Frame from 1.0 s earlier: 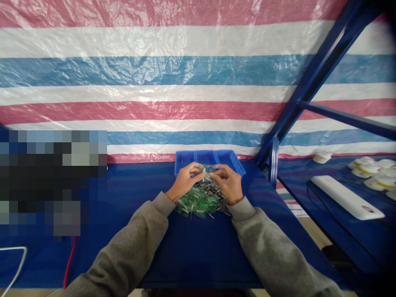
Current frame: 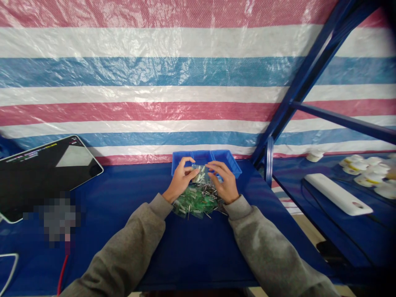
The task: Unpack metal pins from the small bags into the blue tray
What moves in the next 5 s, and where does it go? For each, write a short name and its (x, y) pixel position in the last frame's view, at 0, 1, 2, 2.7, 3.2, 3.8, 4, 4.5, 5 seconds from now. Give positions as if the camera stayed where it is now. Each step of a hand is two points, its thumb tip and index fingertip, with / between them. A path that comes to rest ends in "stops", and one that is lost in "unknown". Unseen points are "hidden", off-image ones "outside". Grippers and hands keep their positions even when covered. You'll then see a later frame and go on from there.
small clear plastic bag: (200, 174) (202, 172) (201, 176) (202, 174) (201, 173) (204, 169) stops
thin metal pin: hidden hidden hidden hidden hidden hidden hidden (200, 191) (206, 176)
left hand: (200, 171)/(197, 164) (203, 175)/(201, 171) (199, 168)/(198, 167) (199, 168)/(198, 165) (200, 170)/(197, 163) (191, 162)/(191, 164) (188, 162)/(189, 164) (190, 164)/(190, 167) (198, 170)/(200, 170)
right hand: (212, 173)/(207, 167) (214, 172)/(209, 165) (211, 174)/(207, 172) (210, 175)/(205, 173) (215, 172)/(209, 166) (212, 171)/(211, 173) (214, 167)/(213, 163) (200, 192)/(202, 191) (209, 175)/(209, 176)

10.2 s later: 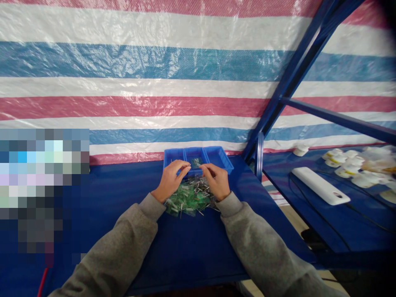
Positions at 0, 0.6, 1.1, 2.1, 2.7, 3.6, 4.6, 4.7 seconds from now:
thin metal pin: (189, 167) (188, 164) (192, 173) (176, 160) stops
thin metal pin: hidden hidden hidden hidden (185, 180) (194, 170) (185, 175) (187, 177)
left hand: (190, 169)/(191, 168) (187, 166)/(190, 164) (192, 170)/(192, 167) (171, 158)/(175, 152) (184, 180)/(182, 180) (193, 171)/(192, 170) (186, 175)/(187, 177) (186, 176)/(186, 179)
right hand: (203, 168)/(199, 169) (204, 168)/(200, 169) (196, 174)/(195, 176) (202, 169)/(197, 170) (200, 172)/(196, 173) (198, 172)/(196, 174) (204, 169)/(201, 173) (201, 171)/(198, 174)

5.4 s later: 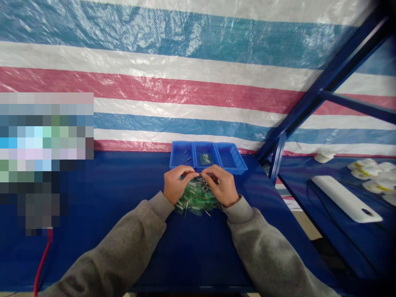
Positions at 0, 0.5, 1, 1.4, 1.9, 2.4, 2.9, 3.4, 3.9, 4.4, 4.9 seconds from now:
thin metal pin: (200, 175) (195, 166) (197, 166) (200, 168) (201, 165) (200, 161) (199, 167) (200, 165) (191, 159) (194, 149) (186, 147)
left hand: (197, 174)/(195, 174) (193, 168)/(196, 165) (198, 165)/(196, 164) (201, 168)/(198, 166) (198, 165)/(197, 165) (198, 167)/(203, 163) (198, 165)/(197, 166) (201, 168)/(200, 164) (191, 159)/(193, 160) (188, 158)/(197, 151) (186, 153)/(190, 144)
right hand: (204, 175)/(202, 176) (211, 168)/(206, 168) (210, 165)/(206, 164) (204, 172)/(201, 171) (210, 167)/(206, 167) (216, 164)/(209, 164) (208, 170)/(204, 167) (208, 169)/(205, 171) (213, 166)/(206, 165) stops

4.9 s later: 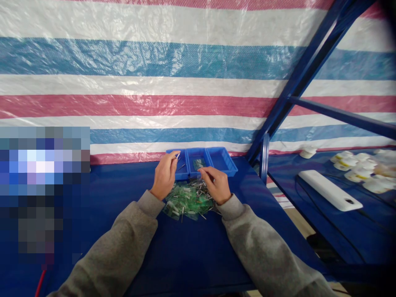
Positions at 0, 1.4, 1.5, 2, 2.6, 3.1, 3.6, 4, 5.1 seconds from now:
thin metal pin: (178, 156) (182, 166) (182, 166) (182, 166) (182, 166) (182, 166) hidden hidden hidden
thin metal pin: hidden hidden hidden hidden hidden (193, 192) (192, 175) (191, 171) (192, 176)
left hand: (177, 162)/(181, 153) (174, 158)/(171, 143) (173, 160)/(173, 149) (177, 188)/(178, 189) (178, 186)/(179, 186) (182, 205)/(183, 192) (189, 181)/(188, 175) (188, 172)/(189, 173) (190, 178)/(190, 179)
right hand: (203, 172)/(198, 173) (202, 173)/(197, 173) (202, 173)/(197, 174) (190, 192)/(190, 192) (186, 210)/(185, 211) (193, 192)/(194, 193) (199, 177)/(199, 178) (196, 172)/(195, 172) (196, 177)/(197, 182)

